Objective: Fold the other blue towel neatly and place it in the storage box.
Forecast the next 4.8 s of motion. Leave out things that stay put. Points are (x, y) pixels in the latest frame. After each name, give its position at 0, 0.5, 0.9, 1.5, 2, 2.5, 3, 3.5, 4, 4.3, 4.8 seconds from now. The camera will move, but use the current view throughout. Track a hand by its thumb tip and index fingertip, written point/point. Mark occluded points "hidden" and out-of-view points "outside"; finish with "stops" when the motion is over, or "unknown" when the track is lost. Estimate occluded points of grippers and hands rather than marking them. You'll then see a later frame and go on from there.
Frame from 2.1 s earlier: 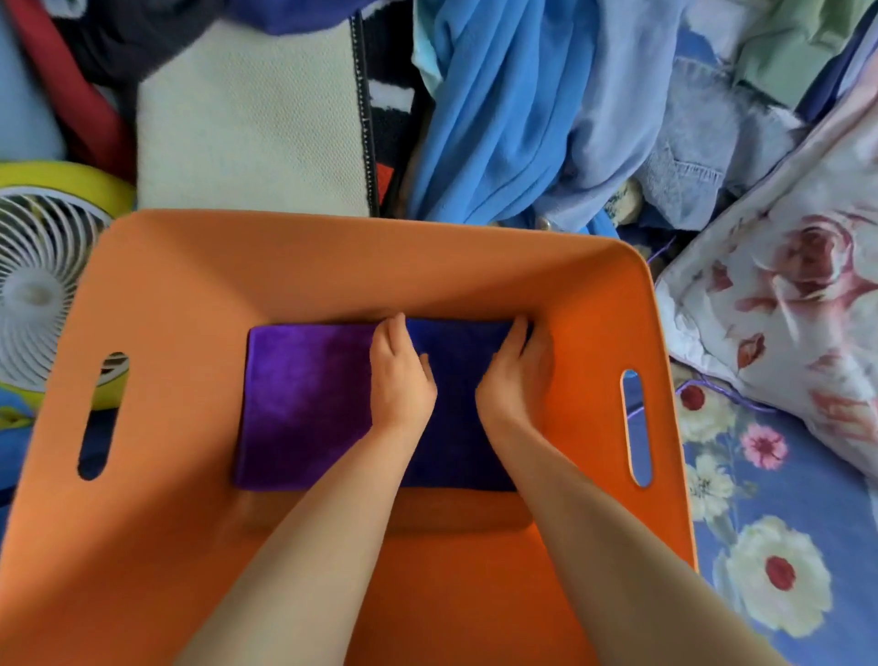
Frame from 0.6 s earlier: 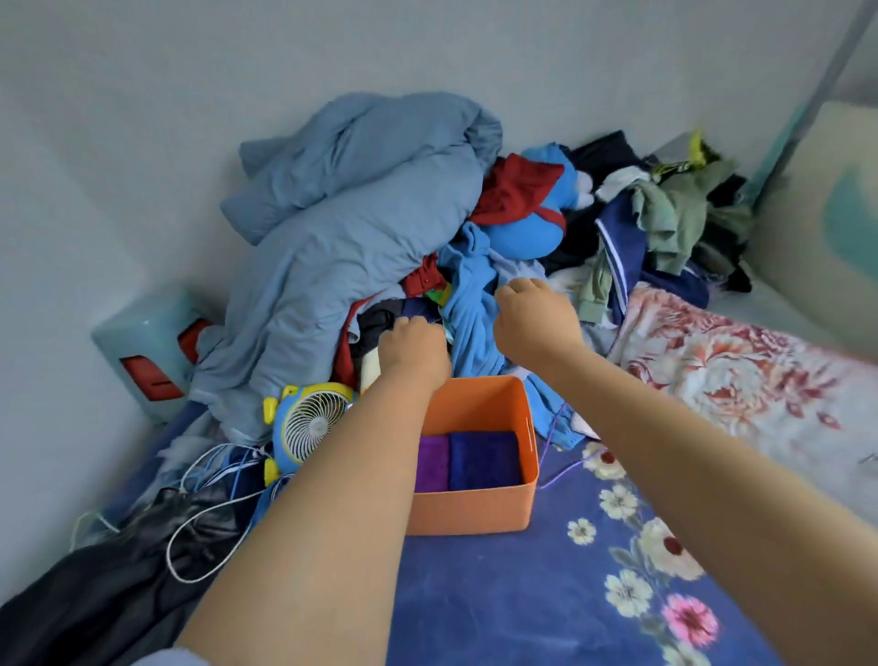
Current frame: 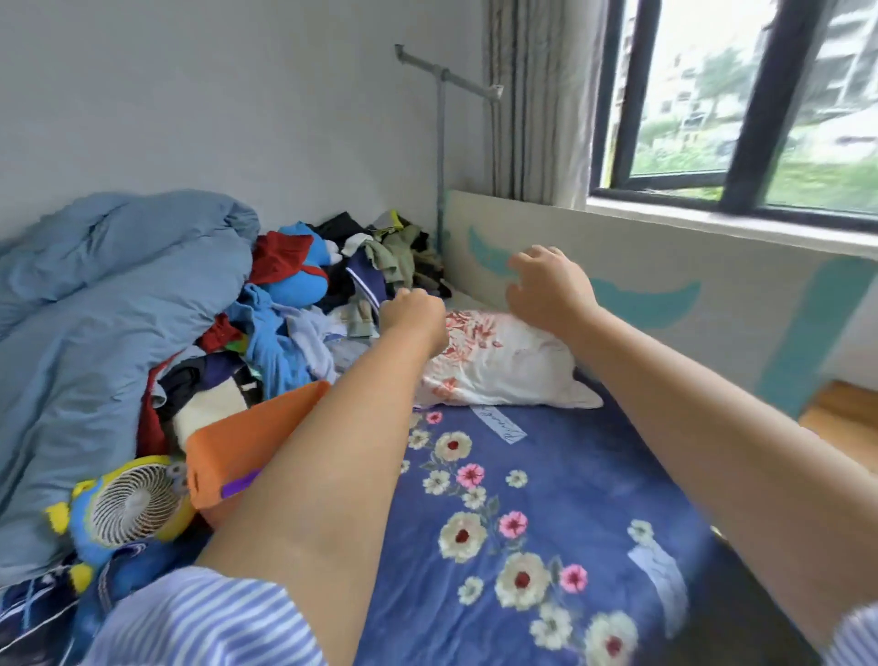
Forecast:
left hand: (431, 317)/(426, 306) outside outside unknown
right hand: (516, 276)/(512, 262) outside unknown

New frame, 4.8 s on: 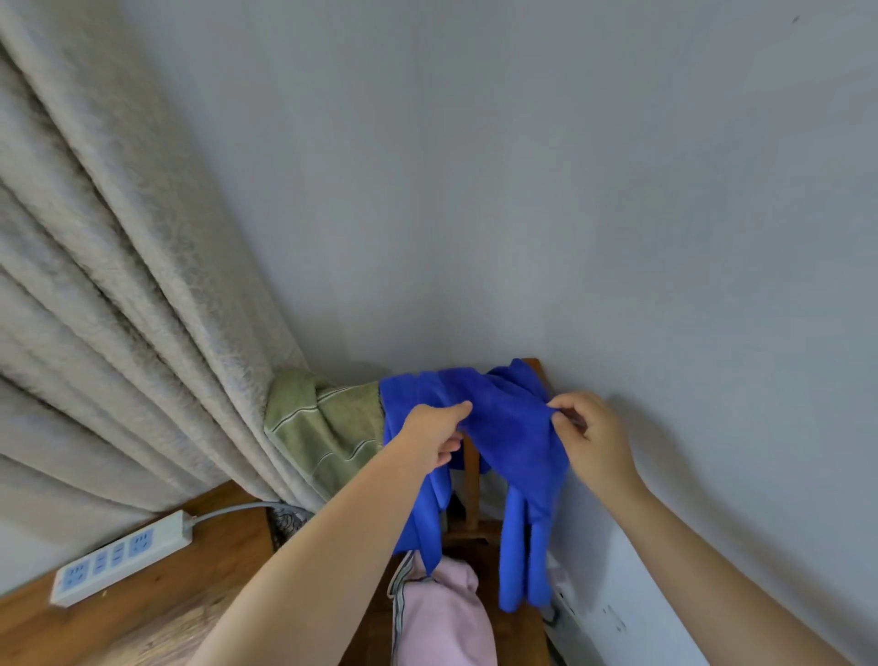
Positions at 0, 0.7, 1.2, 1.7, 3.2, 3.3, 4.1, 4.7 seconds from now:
blue towel: (494, 433) (405, 442) (404, 449) (425, 451) outside outside outside outside
left hand: (471, 404)/(467, 424) (308, 366)/(313, 371) (292, 375)/(297, 380) (287, 376)/(294, 385) unknown
right hand: (558, 413)/(543, 408) (486, 396)/(484, 390) (487, 405)/(491, 414) (510, 400)/(503, 397) outside outside outside outside

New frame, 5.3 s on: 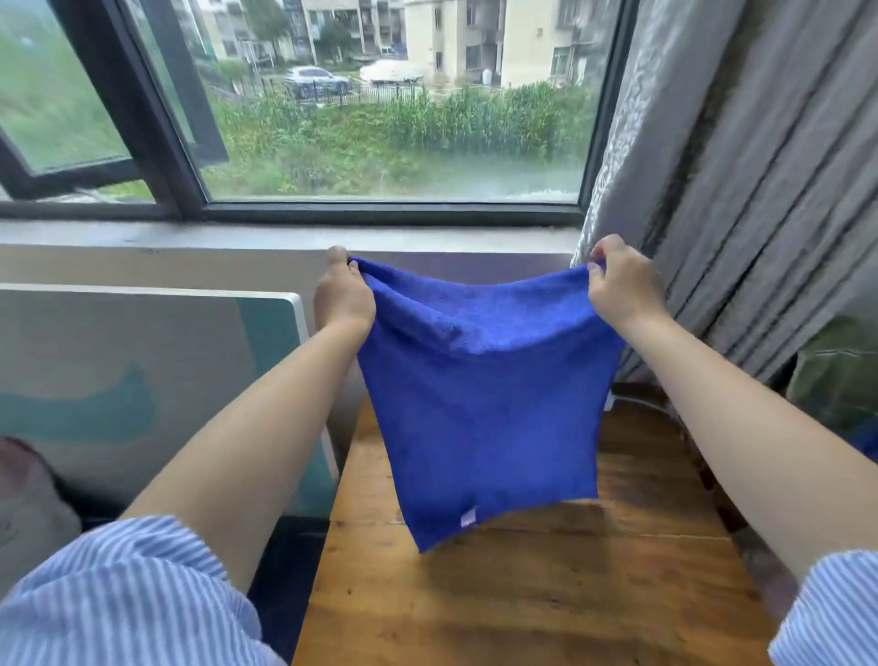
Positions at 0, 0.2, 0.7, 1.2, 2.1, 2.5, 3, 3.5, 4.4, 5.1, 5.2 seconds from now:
blue towel: (487, 391) (477, 372) (469, 591) (470, 614) (476, 545) (480, 553) (480, 544) (480, 557) (481, 597) (468, 553) (473, 486)
left hand: (340, 263)/(344, 267) (342, 306)/(347, 309) outside (366, 582)/(364, 595) (400, 475)/(400, 469) (413, 464)/(412, 466) (435, 472)/(430, 464) (404, 468)/(395, 468) (406, 528)/(384, 548) (333, 444)/(350, 445) (327, 396)/(339, 390)
right hand: (596, 264)/(595, 260) (603, 328)/(601, 320) outside (578, 614)/(573, 621) (549, 469)/(547, 464) (545, 456)/(541, 459) (542, 458)/(542, 465) (562, 461)/(566, 460) (621, 527)/(629, 532) (603, 461)/(600, 458) (632, 403)/(622, 393)

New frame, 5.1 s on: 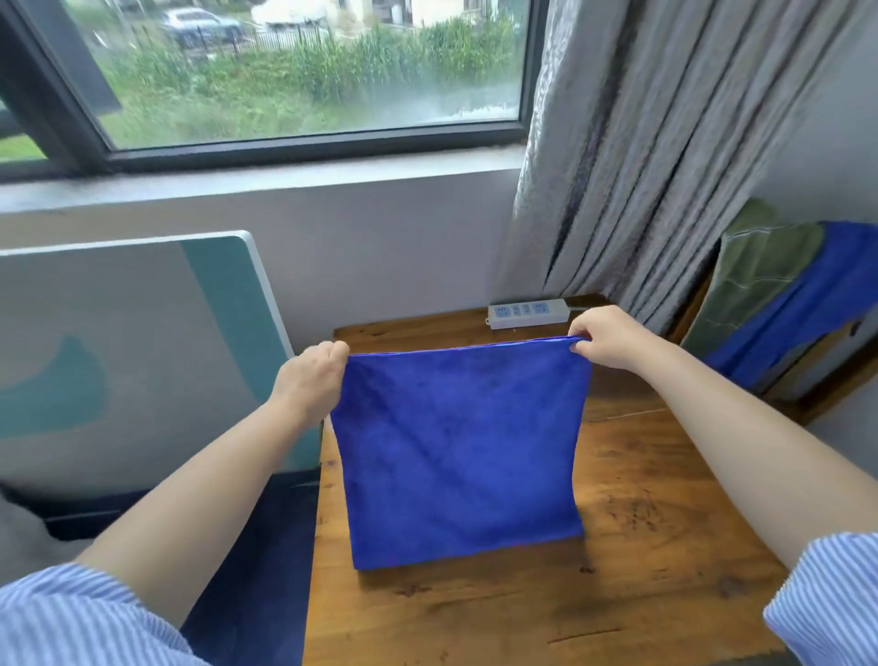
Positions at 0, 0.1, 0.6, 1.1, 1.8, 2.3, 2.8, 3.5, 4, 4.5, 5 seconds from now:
blue towel: (462, 450) (460, 390) (444, 343) (438, 315) (445, 424) (456, 489) (461, 493) (461, 493) (461, 493) (464, 511) (467, 536)
left hand: (318, 370)/(336, 368) (305, 320)/(316, 315) (314, 286)/(318, 290) (296, 242)/(308, 245) (343, 474)/(346, 467) (353, 612)/(363, 611) (369, 595)/(373, 602) (408, 431)/(409, 413) (380, 419)/(374, 398) (362, 438)/(361, 434) (366, 571)/(372, 562)
right hand: (574, 342)/(570, 342) (596, 281)/(586, 276) (574, 267)/(566, 266) (544, 220)/(533, 220) (576, 443)/(568, 449) (637, 629)/(607, 601) (556, 544)/(553, 548) (447, 421)/(443, 398) (503, 395)/(502, 372) (533, 401)/(526, 402) (587, 525)/(575, 523)

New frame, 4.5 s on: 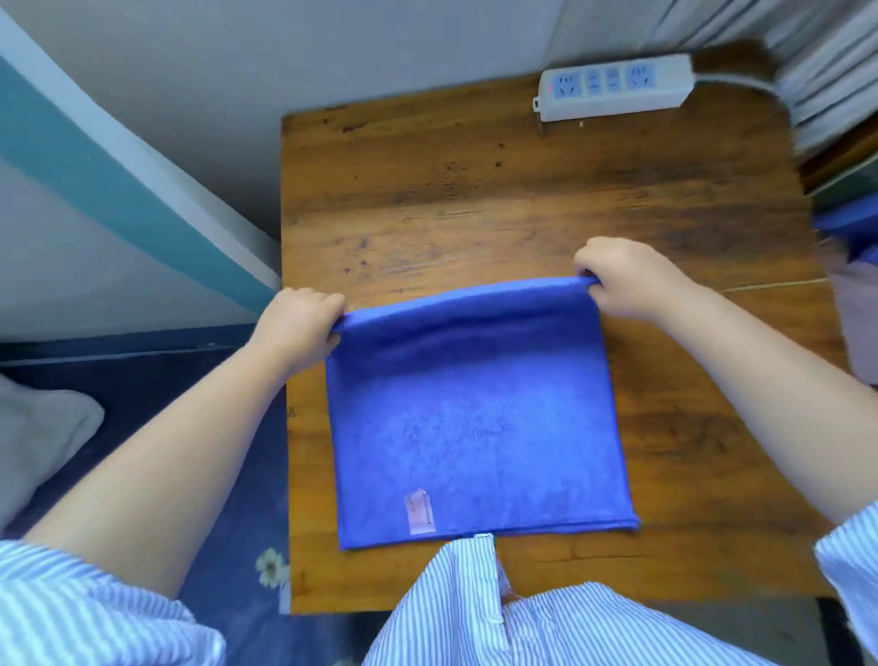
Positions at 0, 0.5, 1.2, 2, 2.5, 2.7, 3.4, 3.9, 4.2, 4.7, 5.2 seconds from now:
blue towel: (473, 412) (475, 449) (476, 454) (478, 454) (478, 454) (478, 454) (478, 454) (510, 459) (572, 435) (597, 464) (574, 476)
left hand: (330, 323)/(327, 316) (344, 498)/(353, 481) (365, 556)/(368, 533) (415, 443)/(397, 397) (384, 422)/(357, 381) (411, 449)/(387, 401) (508, 444)/(508, 401) (585, 367)/(609, 342) (609, 300)/(629, 301) (520, 401)/(535, 406) (467, 477)/(458, 479)
right hand: (599, 276)/(587, 275) (646, 479)/(629, 471) (644, 549)/(630, 541) (467, 436)/(458, 392) (592, 390)/(612, 348) (599, 447)/(629, 400) (614, 511)/(635, 493) (647, 476)/(650, 461) (744, 390)/(728, 363) (703, 518)/(689, 508) (620, 578)/(599, 561)

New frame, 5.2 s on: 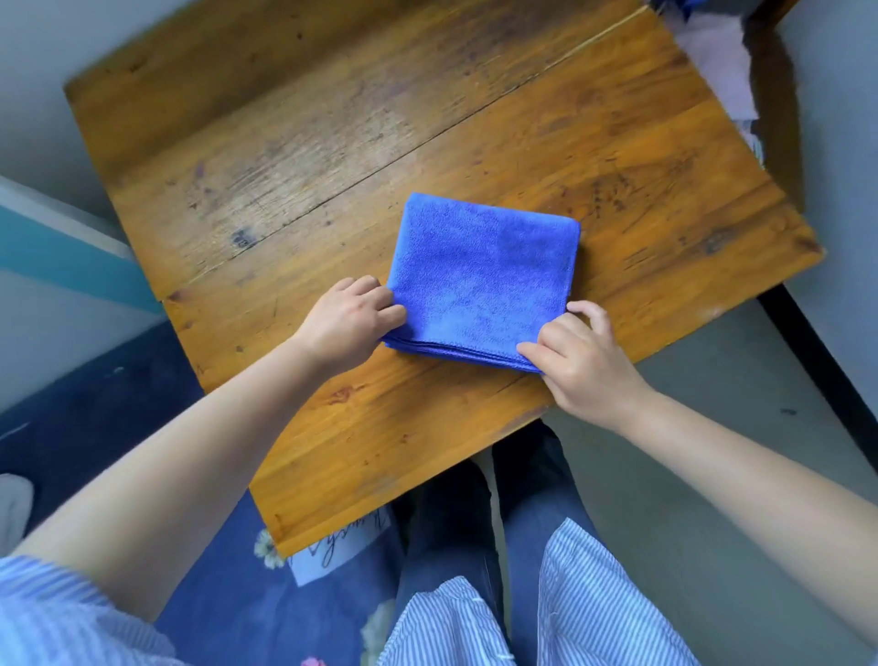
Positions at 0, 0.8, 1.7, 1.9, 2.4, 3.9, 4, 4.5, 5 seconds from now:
blue towel: (483, 282) (479, 296) (485, 285) (486, 286) (351, 546) hidden hidden outside outside
left hand: (378, 328)/(374, 337) (425, 325)/(383, 293) (405, 336)/(381, 338) (414, 343)/(416, 348) (308, 605)/(305, 598) unknown
right hand: (563, 352)/(538, 349) (457, 264)/(436, 231) (414, 247)/(381, 182) (428, 238)/(408, 215) (338, 435)/(297, 446) unknown

